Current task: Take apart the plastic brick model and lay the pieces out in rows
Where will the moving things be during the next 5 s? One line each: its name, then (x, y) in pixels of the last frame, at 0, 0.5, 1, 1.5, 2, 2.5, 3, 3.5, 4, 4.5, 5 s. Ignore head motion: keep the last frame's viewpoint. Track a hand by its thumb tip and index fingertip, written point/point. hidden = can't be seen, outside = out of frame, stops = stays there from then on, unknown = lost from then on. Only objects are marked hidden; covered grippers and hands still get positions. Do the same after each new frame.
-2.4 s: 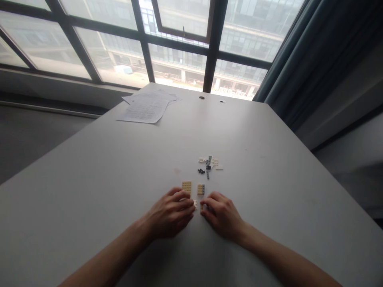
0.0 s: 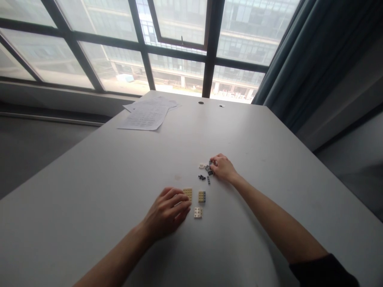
long grey studded plate: (211, 163) (209, 164) (210, 170) (217, 187) (218, 200) (214, 195) stops
left hand: (188, 208)/(193, 206) (188, 207)/(193, 206) (188, 208)/(193, 206) (193, 205)/(197, 202) (213, 204)/(216, 205) (206, 200)/(208, 200) (201, 194)/(203, 194) (195, 191)/(198, 190) (191, 191)/(196, 188) stops
right hand: (212, 165)/(209, 161) (212, 164)/(209, 162) (213, 171)/(212, 169) (219, 190)/(219, 184) (224, 202)/(223, 203) (216, 191)/(213, 192) (214, 200)/(212, 192) (221, 175)/(221, 170) (212, 176)/(212, 169) (215, 174)/(214, 170) (215, 167)/(213, 160)

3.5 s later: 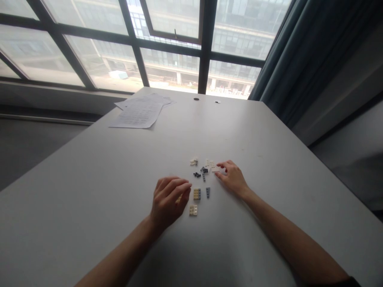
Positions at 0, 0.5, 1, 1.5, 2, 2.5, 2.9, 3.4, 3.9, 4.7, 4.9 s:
long white studded plate: (209, 163) (209, 163) (209, 163) (209, 160) (209, 160) (214, 191) stops
left hand: (189, 189)/(191, 188) (184, 188)/(189, 185) (185, 190)/(190, 187) (184, 189)/(188, 187) (186, 190)/(190, 188) (210, 220)/(206, 205) (211, 222)/(207, 205) (212, 223)/(208, 206) (211, 221)/(207, 206) (185, 184)/(185, 183) (188, 187)/(188, 184)
right hand: (216, 172)/(216, 166) (207, 173)/(207, 166) (210, 171)/(209, 167) (210, 164)/(208, 157) (210, 159)/(206, 160) (216, 192)/(214, 185) (214, 196)/(212, 188) (214, 198)/(211, 189) (214, 197)/(212, 187) (212, 190)/(210, 179) (207, 182)/(204, 171)

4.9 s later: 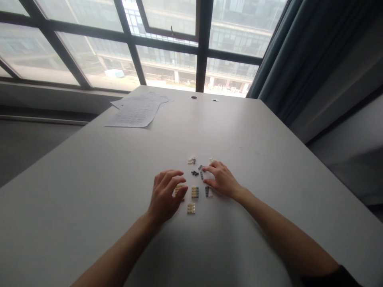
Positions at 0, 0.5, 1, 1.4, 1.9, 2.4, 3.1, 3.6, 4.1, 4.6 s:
long grey studded plate: (202, 175) (204, 170) (208, 191) stops
long white studded plate: (212, 160) (212, 160) (212, 160) (212, 160) (212, 160) (212, 161) (204, 189) (202, 200) (214, 192) (214, 192)
left hand: (185, 186)/(185, 183) (185, 186)/(185, 182) (185, 187)/(186, 184) (186, 187)/(187, 185) (186, 187)/(186, 184) (185, 186)/(185, 183) (196, 195)/(202, 190) (200, 202)/(202, 204) (194, 194)/(195, 195) (193, 194)/(195, 195)
right hand: (205, 181)/(202, 169) (206, 170)/(202, 169) (205, 194)/(203, 186) (204, 197)/(201, 188) (208, 192)/(207, 180) (217, 164)/(207, 158) (208, 189)/(205, 185) (205, 205)/(206, 198) (219, 197)/(214, 188) (216, 196)/(212, 189)

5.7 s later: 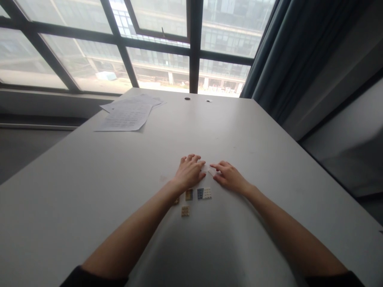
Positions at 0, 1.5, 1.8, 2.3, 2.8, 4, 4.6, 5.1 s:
smooth white tile: (206, 169) (201, 210) (203, 211) (203, 212) (208, 210) (208, 206) stops
smooth white tile: (212, 171) (211, 211) stops
white handle-shaped brick piece: (184, 164) (184, 164) (184, 164) (184, 164) (184, 164) (184, 164) (185, 163) (202, 185)
left hand: (204, 173)/(206, 165) (200, 213)/(203, 204) (200, 214)/(203, 206) (199, 239)/(203, 222) (205, 239)/(208, 217) (196, 210)/(199, 197) (185, 164)/(184, 164) (203, 185)/(205, 185)
right hand: (215, 176)/(209, 166) (212, 216)/(211, 208) (209, 217)/(208, 208) (216, 229)/(209, 221) (217, 226)/(211, 216) (221, 219)/(214, 208) (223, 214)/(217, 205) (207, 186)/(202, 181)

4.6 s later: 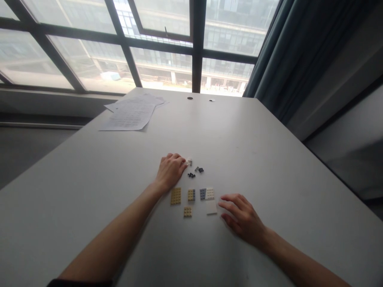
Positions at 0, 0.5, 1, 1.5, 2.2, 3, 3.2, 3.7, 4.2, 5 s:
white handle-shaped brick piece: (187, 163) (205, 185) (202, 185) (200, 186) (209, 182) stops
small white brick: (190, 160) (190, 160) (190, 160) (190, 160) (190, 160) (190, 160) (190, 160) (187, 159) (196, 179) (205, 188)
left hand: (187, 164)/(186, 163) (205, 186)/(207, 185) (200, 181)/(202, 188) (202, 182)/(203, 187) (191, 176)/(189, 178) (182, 167)/(183, 165) (186, 164)/(190, 157) (187, 161)/(189, 157) (197, 183)/(198, 177) (205, 188)/(204, 188)
right hand: (225, 215)/(219, 206) (209, 186)/(205, 181) (207, 184)/(201, 181) (200, 186)/(202, 185) (211, 179)/(209, 180) (211, 177)/(209, 178) (212, 175)/(210, 175) (214, 173)/(211, 173) (205, 180)/(203, 176) (208, 185)/(206, 189)

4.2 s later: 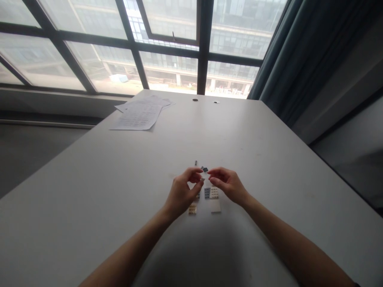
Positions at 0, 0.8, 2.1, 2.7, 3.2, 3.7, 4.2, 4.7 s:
small white brick: (202, 177) (211, 186) (218, 217) stops
small grey brick: (196, 163) (196, 163) (196, 163) (196, 163) (196, 163) (195, 163) (189, 159) (199, 184)
small grey brick: (202, 168) (202, 168) (202, 168) (202, 168) (202, 168) (201, 168) (215, 161) (216, 185)
left hand: (203, 181)/(203, 175) (210, 186)/(209, 186) (189, 186)/(190, 184) (188, 175)/(189, 173) (195, 165)/(197, 160) (196, 164)/(196, 161) (187, 159)/(193, 160) (200, 188)/(201, 182)
right hand: (210, 179)/(208, 175) (213, 183)/(211, 188) (221, 218)/(219, 218) (222, 188)/(220, 185) (202, 169)/(204, 167) (200, 168)/(200, 167) (219, 160)/(215, 165) (216, 187)/(215, 185)

